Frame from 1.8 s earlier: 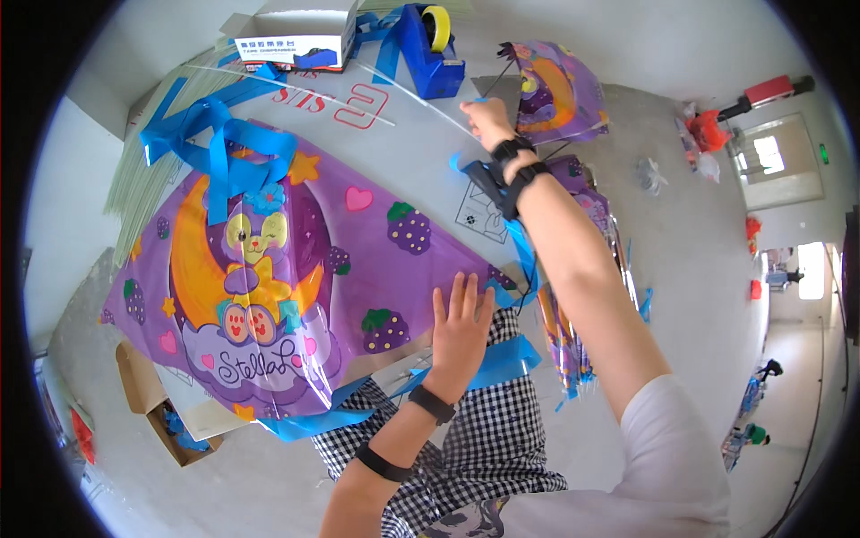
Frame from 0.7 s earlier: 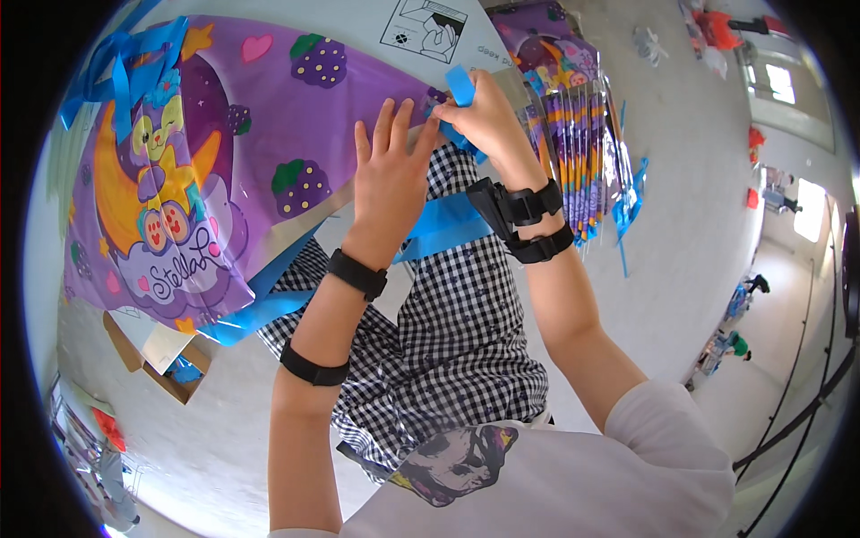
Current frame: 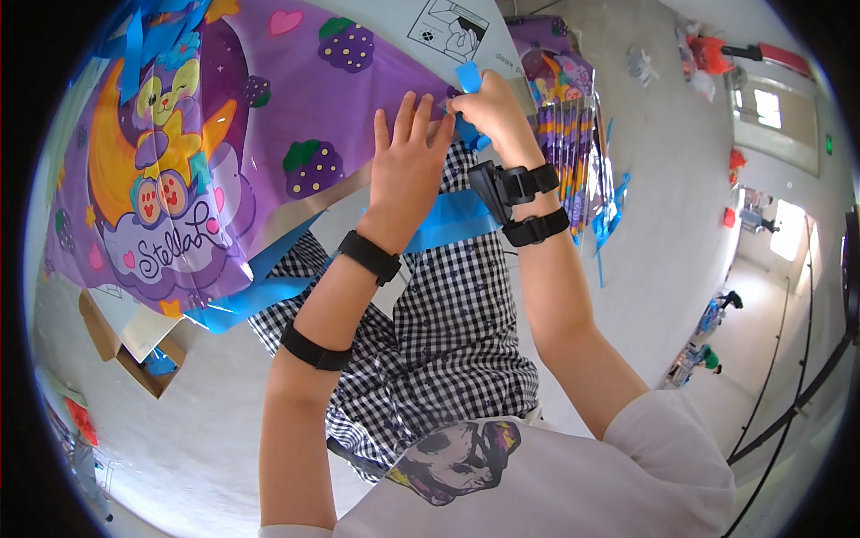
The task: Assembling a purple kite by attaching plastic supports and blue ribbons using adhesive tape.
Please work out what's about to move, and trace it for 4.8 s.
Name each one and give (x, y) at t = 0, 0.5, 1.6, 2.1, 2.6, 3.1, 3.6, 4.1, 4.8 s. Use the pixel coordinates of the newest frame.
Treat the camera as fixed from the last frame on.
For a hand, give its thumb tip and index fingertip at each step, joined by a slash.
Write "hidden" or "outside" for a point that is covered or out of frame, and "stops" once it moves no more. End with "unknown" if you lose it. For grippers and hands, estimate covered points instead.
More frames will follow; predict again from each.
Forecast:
long blue ribbon: (469, 81) (465, 73) (469, 63) (471, 67) (479, 69) (503, 91) (483, 95) (484, 86) (490, 92)
left hand: (423, 154)/(451, 111) (430, 149)/(451, 111) (437, 141)/(448, 106) (442, 140)/(456, 104) (428, 144)/(450, 107) (418, 148)/(449, 111) (412, 154)/(448, 112) stops
right hand: (454, 101)/(465, 95) (452, 96)/(462, 103) (452, 92)/(460, 92) (454, 86)/(473, 89) (454, 98)/(477, 100) (478, 103)/(495, 101) (457, 111)/(466, 99) (449, 97)/(465, 95) (456, 104)/(471, 99)

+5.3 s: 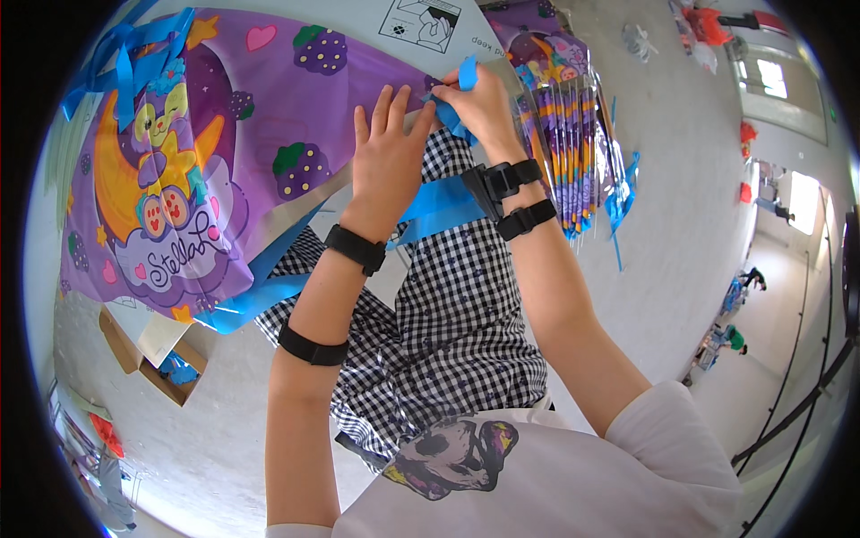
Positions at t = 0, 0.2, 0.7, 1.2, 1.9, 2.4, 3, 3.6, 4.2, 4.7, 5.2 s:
purple cartoon kite: (172, 163) (172, 163) (172, 163) (172, 163) (172, 163) (202, 128) (220, 124) stops
long blue ribbon: (468, 75) (477, 71) (457, 70) (466, 91) (657, 168) (407, 268) (203, 389) (223, 343) (214, 409) (281, 429) (279, 426)
left hand: (402, 145)/(428, 104) (399, 147)/(432, 101) (399, 146)/(431, 103) (407, 143)/(427, 92) (313, 174)/(295, 112) (309, 195)/(277, 155) (137, 386)/(124, 329) (189, 402)/(184, 364) (221, 419)/(209, 401) (290, 431)/(224, 385) (296, 427)/(237, 421)
right hand: (434, 89)/(450, 84) (444, 80)/(458, 80) (429, 92)/(451, 85) (443, 110)/(467, 84) (661, 176)/(635, 167) (441, 298)/(407, 309) (223, 399)/(252, 397) (251, 368)/(257, 351) (294, 460)/(271, 414) (280, 457)/(280, 423) (279, 445)/(286, 413)

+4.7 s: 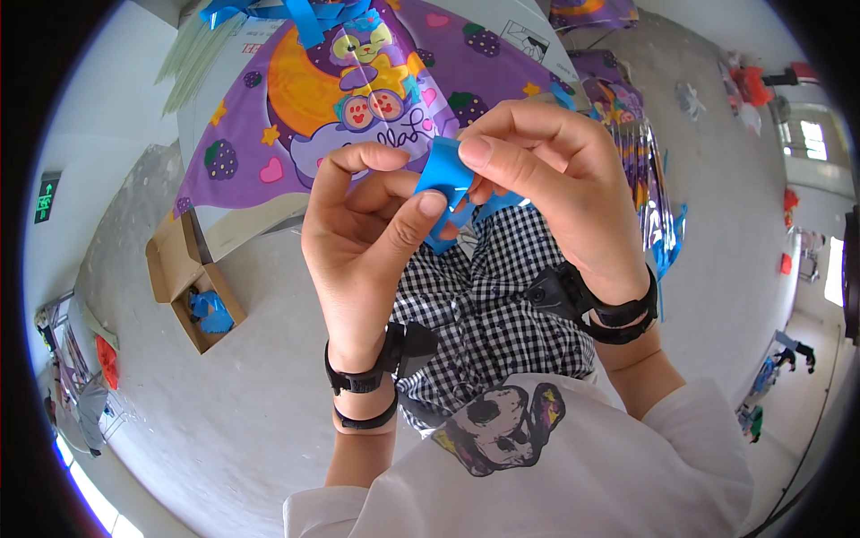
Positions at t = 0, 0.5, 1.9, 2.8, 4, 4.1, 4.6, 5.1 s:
purple cartoon kite: (375, 77) (375, 77) (375, 77) (375, 77) (375, 77) (375, 77) (371, 72) (406, 46)
long blue ribbon: (446, 175) (439, 181) outside hidden (237, 272) (214, 280) (242, 231) (307, 198)
left hand: (440, 197)/(398, 154) (439, 206)/(398, 174) outside unknown
right hand: (471, 146)/(460, 155) (445, 177)/(456, 166) (626, 149)/(624, 142) outside outside outside (348, 199)/(306, 161) (380, 143)/(359, 115)

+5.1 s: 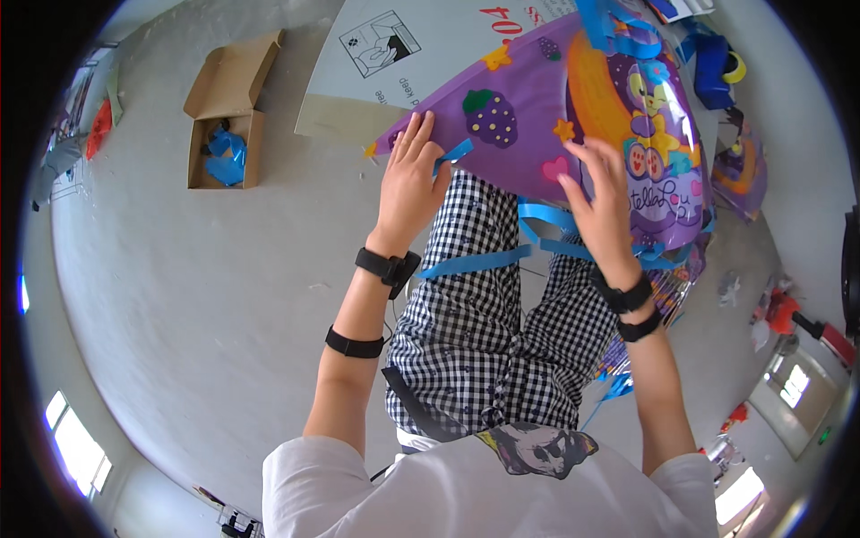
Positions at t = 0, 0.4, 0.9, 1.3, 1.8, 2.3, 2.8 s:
long blue ribbon: (454, 155) (438, 142) (416, 146) (414, 141) stops
piece of clear tape: hidden (465, 93) (457, 103) (469, 95) (457, 98) (455, 103) (441, 85)
left hand: (447, 158)/(442, 154) (435, 158)/(431, 154) (415, 153)/(418, 168) (412, 147)/(409, 162) (411, 144)/(407, 159) stops
right hand: (564, 179)/(573, 145) (476, 86)/(470, 83) (475, 100)/(467, 95) (484, 93)/(473, 90) (460, 108)/(465, 77) (461, 104)/(468, 94) (424, 127)/(451, 69)

